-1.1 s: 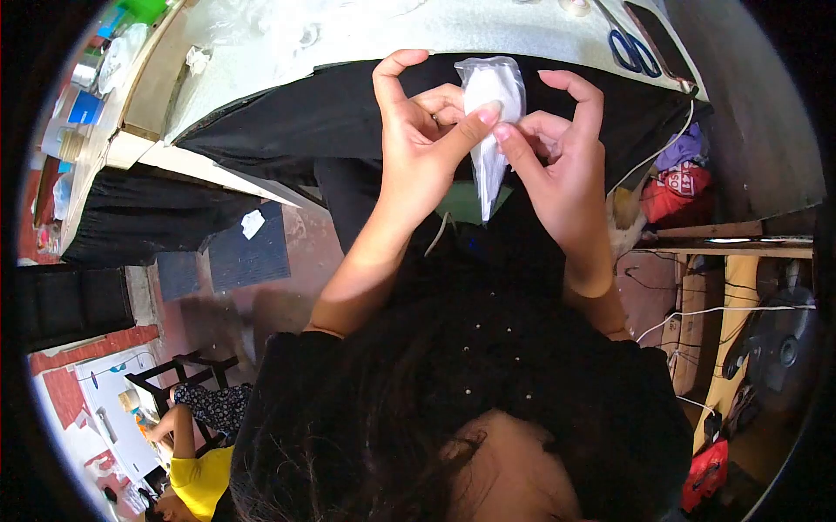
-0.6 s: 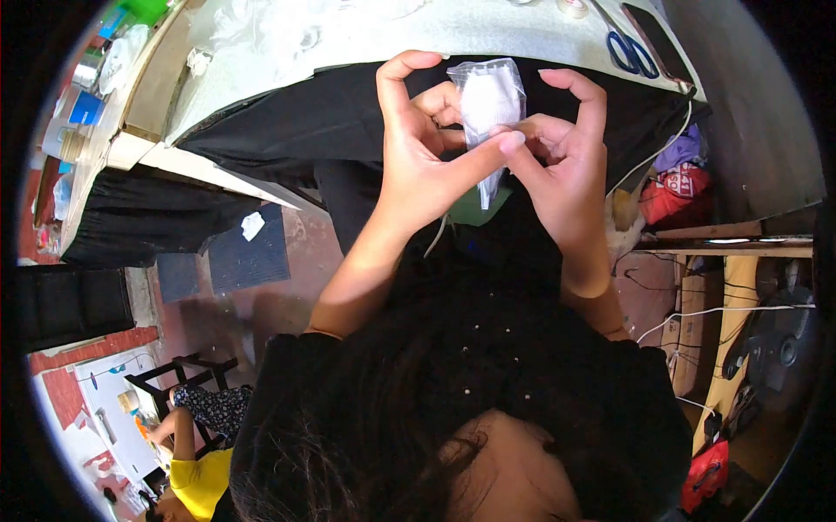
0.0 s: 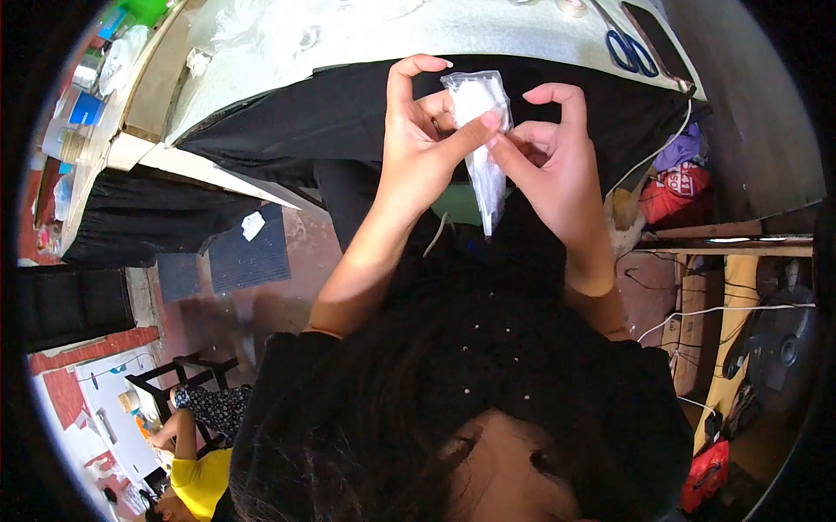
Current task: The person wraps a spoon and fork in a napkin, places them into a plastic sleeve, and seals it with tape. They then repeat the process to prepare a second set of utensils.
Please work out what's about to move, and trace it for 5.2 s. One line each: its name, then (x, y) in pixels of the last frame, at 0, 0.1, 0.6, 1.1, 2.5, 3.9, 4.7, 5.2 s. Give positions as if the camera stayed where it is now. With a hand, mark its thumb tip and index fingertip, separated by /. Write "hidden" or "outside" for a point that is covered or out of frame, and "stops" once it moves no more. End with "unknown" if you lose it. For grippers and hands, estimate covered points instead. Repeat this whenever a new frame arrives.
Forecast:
napkin-wrapped utensils in clear plastic sleeve: (483, 146) (485, 142) (459, 132) outside (332, 1) outside (367, 2) hidden
left hand: (495, 120)/(441, 65) (496, 123)/(444, 71) (464, 97)/(408, 53) outside (306, 32)/(298, 20) (333, 14)/outside (327, 26)/(328, 1) (171, 9)/outside
right hand: (497, 137)/(530, 99) (495, 142)/(529, 112) (494, 171)/(526, 138) (493, 214)/(513, 186) (452, 36)/(432, 25) (411, 16)/(410, 1) outside outside

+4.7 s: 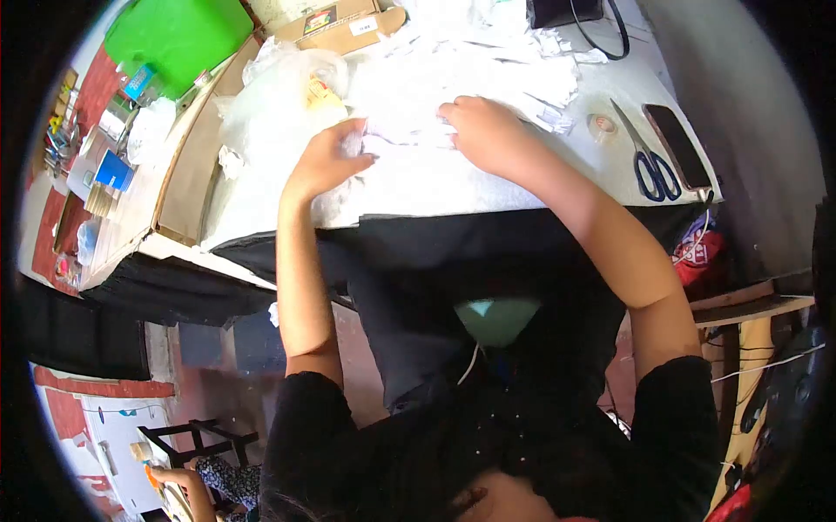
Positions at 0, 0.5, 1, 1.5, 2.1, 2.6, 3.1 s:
empty clear plastic sleeve: hidden hidden hidden (357, 99) (362, 102) (365, 95) (380, 95)
left hand: (368, 160)/(366, 126) (218, 233)/(218, 158) (336, 410)/(306, 338) (371, 108)/(349, 85) (365, 105)/(356, 104) (360, 97)/(357, 100) (356, 100)/(355, 89)
right hand: (456, 135)/(452, 122) (344, 109)/(335, 109) (334, 94)/(330, 90) (365, 89)/(367, 84) (375, 88)/(376, 86) (376, 78)/(377, 78) (409, 88)/(412, 76)

